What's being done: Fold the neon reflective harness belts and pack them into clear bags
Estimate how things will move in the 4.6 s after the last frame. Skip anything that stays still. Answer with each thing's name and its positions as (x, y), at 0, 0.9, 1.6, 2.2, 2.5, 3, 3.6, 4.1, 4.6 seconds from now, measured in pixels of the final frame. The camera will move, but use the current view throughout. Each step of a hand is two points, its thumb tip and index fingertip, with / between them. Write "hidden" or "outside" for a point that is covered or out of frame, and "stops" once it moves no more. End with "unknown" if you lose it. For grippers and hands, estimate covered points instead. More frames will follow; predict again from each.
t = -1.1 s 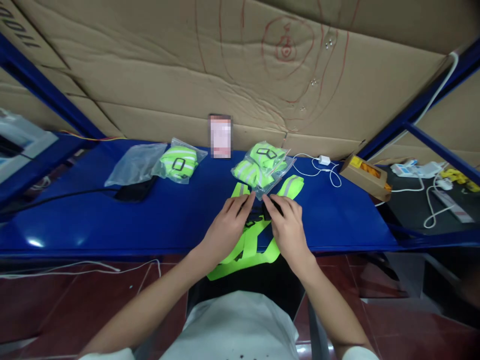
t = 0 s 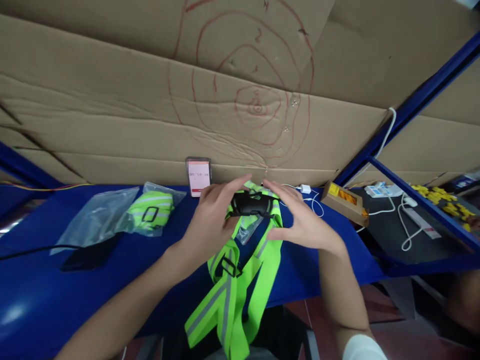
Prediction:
neon reflective harness belt: (240, 265) (237, 246) (241, 253) (240, 246) (238, 247) (243, 253) (242, 240) stops
left hand: (231, 212)/(250, 180) (226, 218)/(246, 196) (249, 214)/(260, 212) (257, 208)/(251, 195) (255, 204)/(252, 190) (256, 224)/(273, 215) (257, 219)/(269, 219) (256, 222)/(269, 216) (228, 189)/(250, 198)
right hand: (263, 234)/(262, 183) (268, 197)/(258, 206) (270, 194)/(256, 199) (252, 191)/(241, 192) (255, 202)/(236, 191) (254, 207)/(249, 189) (279, 239)/(256, 192) (255, 219)/(245, 199) (255, 214)/(235, 201)

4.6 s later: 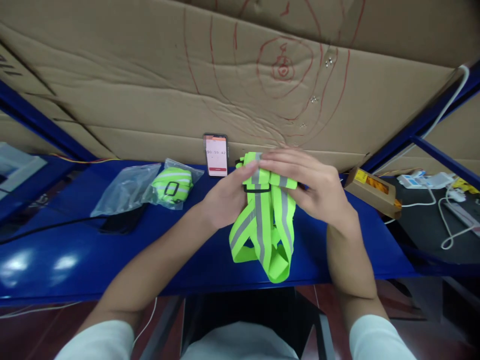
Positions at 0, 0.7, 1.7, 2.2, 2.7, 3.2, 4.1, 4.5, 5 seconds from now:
neon reflective harness belt: (266, 210) (277, 224) (268, 199) (278, 208) (282, 207) (266, 211) (251, 206) (261, 199) (262, 192)
left hand: (252, 153)/(273, 171) (283, 225)/(292, 203) (253, 172)/(296, 179) (266, 192)/(301, 180) (281, 200)/(301, 184) (274, 199)/(286, 196) (261, 173)/(271, 178) (273, 205)/(273, 191) (263, 189)/(278, 185)
right hand: (282, 184)/(260, 167) (282, 213)/(266, 189) unknown

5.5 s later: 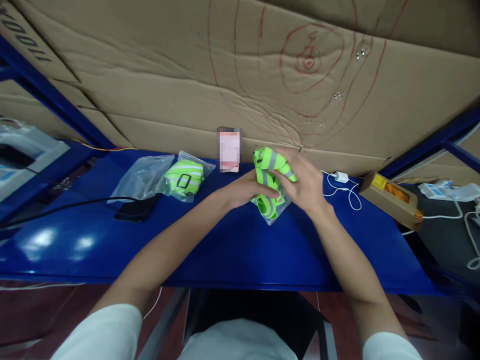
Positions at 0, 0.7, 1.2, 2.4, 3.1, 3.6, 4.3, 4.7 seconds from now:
neon reflective harness belt: (270, 178) (259, 173) (272, 180) (259, 174) (271, 199) (275, 203) (274, 209) (269, 219)
clear plastic bag: (142, 178) (142, 178) (142, 178) (142, 178) (142, 178) (141, 178) (211, 225) (210, 230)
left hand: (282, 199)/(285, 186) (271, 157)/(278, 153) (276, 196)/(286, 176) (281, 168)/(278, 161) (284, 211)/(272, 180) (157, 175)/(131, 168) (204, 247)/(211, 223) (244, 245)/(243, 200)
right hand: (276, 173)/(272, 150) (267, 185)/(256, 153) (280, 187)/(274, 151) (259, 189)/(255, 158) (279, 198)/(271, 187) (278, 196)/(281, 188) (270, 206)/(276, 193) (269, 213)/(272, 201)

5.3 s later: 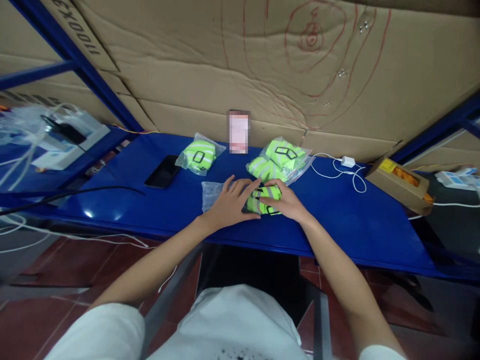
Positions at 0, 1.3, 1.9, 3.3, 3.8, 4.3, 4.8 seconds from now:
neon reflective harness belt: (265, 200) (264, 194) (243, 199) (245, 201) stops
clear plastic bag: (227, 198) (239, 200) (237, 201) (248, 192) stops
left hand: (261, 216)/(260, 180) (273, 209)/(274, 168) (270, 195)/(276, 167) (255, 163)/(261, 171) (251, 160)/(259, 171) (251, 162)/(257, 174) (254, 162)/(258, 176)
right hand: (261, 199)/(265, 187) (269, 200)/(262, 179) (266, 197)/(262, 198) (277, 185)/(278, 195) (277, 183)/(278, 192) stops

